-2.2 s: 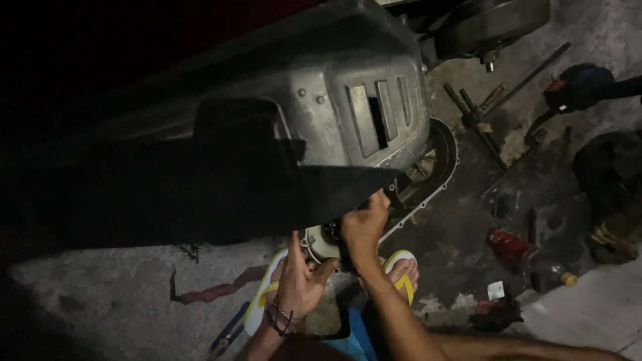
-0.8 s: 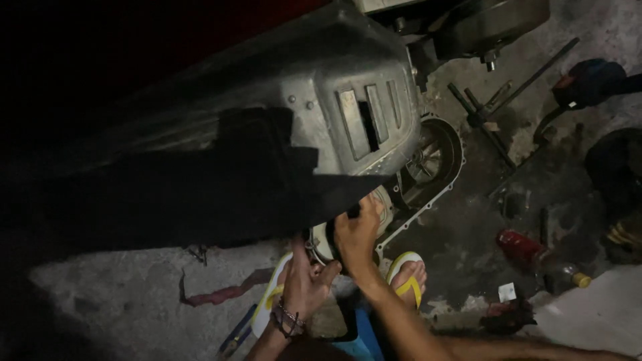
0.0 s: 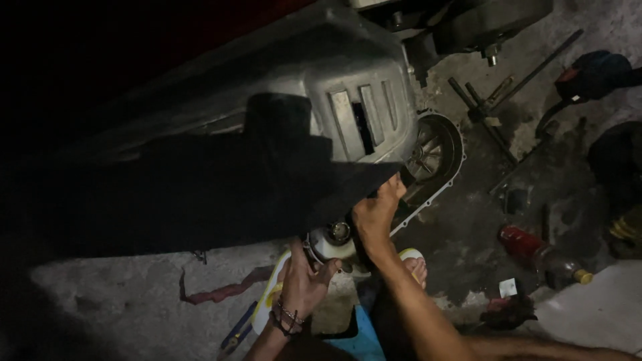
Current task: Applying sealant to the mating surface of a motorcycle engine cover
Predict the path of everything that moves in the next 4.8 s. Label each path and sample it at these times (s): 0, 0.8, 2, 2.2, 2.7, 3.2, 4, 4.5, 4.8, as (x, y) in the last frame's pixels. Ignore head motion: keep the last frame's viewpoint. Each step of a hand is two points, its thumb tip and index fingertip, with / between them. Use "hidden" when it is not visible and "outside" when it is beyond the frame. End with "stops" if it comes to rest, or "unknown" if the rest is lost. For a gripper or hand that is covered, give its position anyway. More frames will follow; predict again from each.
left hand: (337, 261)/(309, 230) (338, 262)/(308, 234) (338, 263)/(311, 235) (335, 261)/(314, 240) (336, 264)/(308, 231) (342, 266)/(326, 232) (330, 267)/(310, 229) (326, 267)/(312, 232) (321, 268)/(315, 255)
right hand: (360, 186)/(367, 180) (355, 191)/(362, 175) (377, 170)/(384, 161) (367, 174)/(374, 166) (414, 143)/(424, 126) (364, 200)/(363, 191) (334, 226)/(335, 222) (343, 233)/(340, 219) (332, 229)/(333, 214)

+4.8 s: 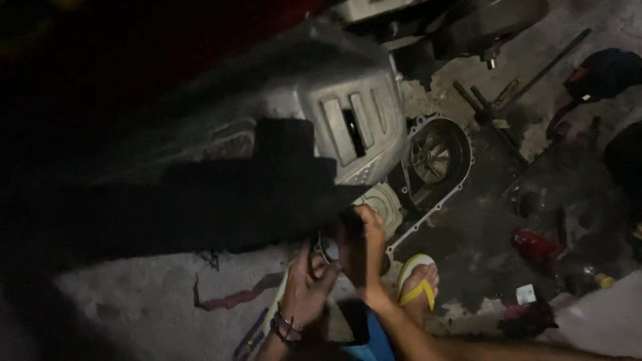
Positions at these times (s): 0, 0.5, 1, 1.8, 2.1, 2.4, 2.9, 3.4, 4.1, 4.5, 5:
oval metal engine cover: (399, 193) (399, 191) (413, 192) (425, 191) (420, 190) (416, 191) (418, 193) (417, 195) (413, 194) stops
left hand: (335, 265)/(329, 253) (344, 270)/(336, 237) (360, 261)/(342, 220) (357, 259)/(334, 222) (351, 260)/(330, 223) (349, 260)/(330, 222) (352, 263)/(334, 230) (348, 261)/(327, 228) (354, 261)/(339, 237) (345, 260)/(326, 227) (343, 258)/(321, 224)
right hand: (346, 227)/(348, 212) (354, 236)/(354, 224) (370, 223)/(374, 215) (359, 229)/(364, 219) (351, 229)/(359, 220) (349, 225)/(356, 217) (343, 225)/(351, 219) (351, 212)/(358, 211) (355, 204)/(362, 204) (345, 207)/(354, 205) (342, 208)/(352, 204)

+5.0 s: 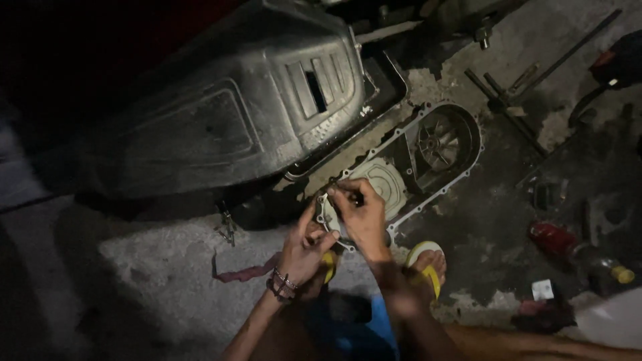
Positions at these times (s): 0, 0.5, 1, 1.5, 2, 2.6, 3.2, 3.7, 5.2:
left hand: (335, 237)/(316, 205) (336, 242)/(319, 205) (335, 241)/(318, 202) (339, 240)/(318, 202) (332, 241)/(326, 210) (333, 243)/(326, 223) (338, 239)/(327, 222) (336, 241)/(327, 227) (339, 241)/(321, 209)
right hand: (331, 187)/(342, 184) (333, 200)/(334, 198) (325, 221)/(324, 211) (329, 219)/(325, 213) (323, 216)/(318, 210) (324, 218)/(322, 210) (324, 222)/(322, 213) (320, 219)/(318, 215) (320, 189)/(328, 193)

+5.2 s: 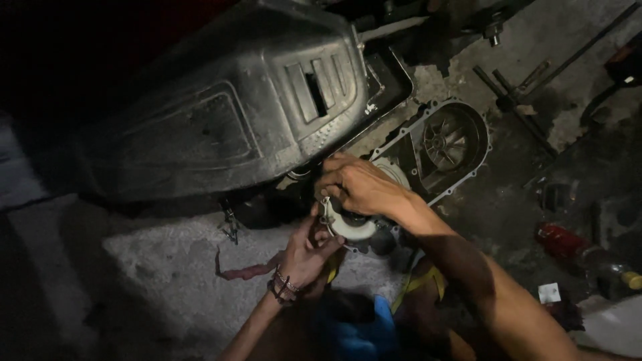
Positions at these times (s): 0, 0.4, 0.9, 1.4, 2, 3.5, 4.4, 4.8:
left hand: (343, 242)/(325, 208) (344, 239)/(335, 224) (345, 240)/(335, 221) (345, 238)/(335, 224) (345, 241)/(336, 225) (350, 245)/(329, 200) (348, 244)/(336, 220) (347, 246)/(326, 202)
right hand: (325, 189)/(333, 194) (330, 201)/(328, 193) (338, 207)/(332, 193) (337, 191)/(330, 188) (345, 206)/(349, 194) (344, 215)/(342, 206) (335, 221)/(334, 213) (332, 236)/(337, 229)

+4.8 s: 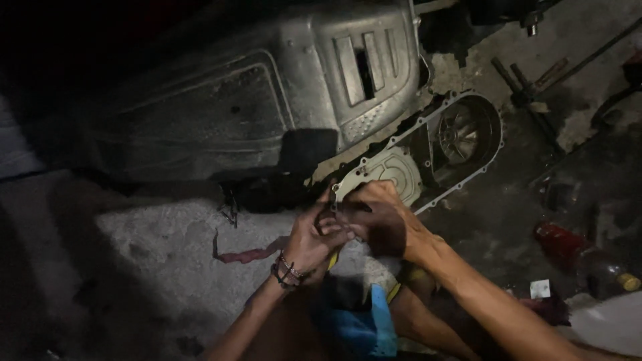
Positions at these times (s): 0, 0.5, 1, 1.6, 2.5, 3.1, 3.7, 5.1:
oval metal engine cover: (418, 162) (418, 158) (420, 159) (422, 155) (408, 147) (399, 145) (402, 148) (406, 146)
left hand: (352, 235)/(333, 189) (348, 229)/(324, 186) (351, 232)/(328, 185) (351, 230)/(329, 183) (308, 178)/(309, 164) (280, 164)/(302, 161) (284, 163)/(304, 163) (305, 168)/(308, 164)
right hand: (342, 224)/(346, 218) (346, 216)/(342, 216) (341, 216)/(332, 213) (338, 211)/(332, 205) (407, 205)/(408, 200) (312, 184)/(302, 171) (322, 203)/(317, 198) (327, 214)/(324, 212)

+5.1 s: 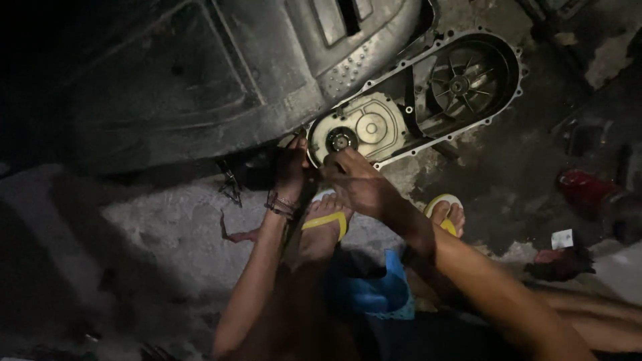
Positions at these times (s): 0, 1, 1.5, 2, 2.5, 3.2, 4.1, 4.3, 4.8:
left hand: (305, 141)/(308, 137) (312, 140)/(313, 140) (328, 170)/(306, 140) (324, 165)/(311, 141) (306, 150)/(303, 145) (330, 168)/(330, 171) stops
right hand: (331, 187)/(328, 185) (339, 181)/(339, 182) (326, 172)/(330, 172) (343, 194)/(352, 193) (325, 170)/(330, 166) (358, 192)/(365, 188) (386, 178)/(395, 174) (348, 186)/(358, 184) (363, 162)/(374, 162)

